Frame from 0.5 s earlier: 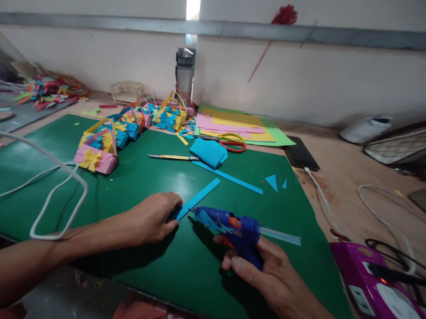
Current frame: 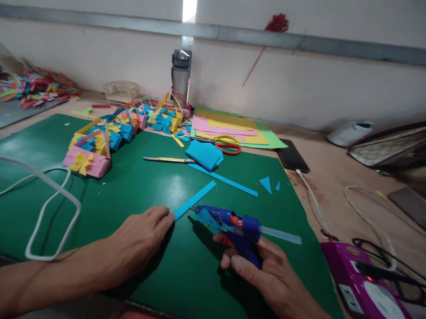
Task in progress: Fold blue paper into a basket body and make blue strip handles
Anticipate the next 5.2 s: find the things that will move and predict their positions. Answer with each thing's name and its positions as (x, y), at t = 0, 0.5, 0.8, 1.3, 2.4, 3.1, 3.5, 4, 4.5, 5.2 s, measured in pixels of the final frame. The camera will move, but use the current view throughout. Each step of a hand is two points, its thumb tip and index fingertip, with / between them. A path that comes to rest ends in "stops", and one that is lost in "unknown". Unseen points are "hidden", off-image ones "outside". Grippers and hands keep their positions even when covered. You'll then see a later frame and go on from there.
blue hot glue gun: (236, 229) (251, 221) (246, 221) (240, 221) (238, 223) (231, 224) (234, 221) (239, 222) (239, 224) (236, 226)
blue paper strip: (192, 202) (197, 195) (199, 196) (198, 195) (200, 196) (197, 196) (189, 199) (185, 198) (190, 201) (197, 208)
left hand: (159, 230)/(170, 228) (179, 212)/(176, 209) (179, 207)/(178, 211) (181, 207)/(178, 210) (180, 211)/(178, 209) (178, 206)/(180, 208) (172, 206)/(186, 208) (166, 217)/(191, 198) (158, 219)/(156, 218) (158, 223)/(157, 220)
right hand: (230, 250)/(219, 246) (240, 237)/(230, 239) (237, 236)/(227, 242) (233, 241)/(227, 249) (230, 240)/(219, 238) (224, 242)/(216, 239) (225, 238)/(220, 246) (229, 239)/(222, 245) (229, 243)/(224, 253) (226, 244)/(221, 256)

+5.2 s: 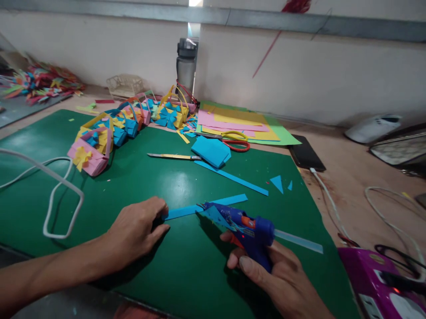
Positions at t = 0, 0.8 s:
left hand: (163, 222)/(162, 219) (165, 200)/(166, 194)

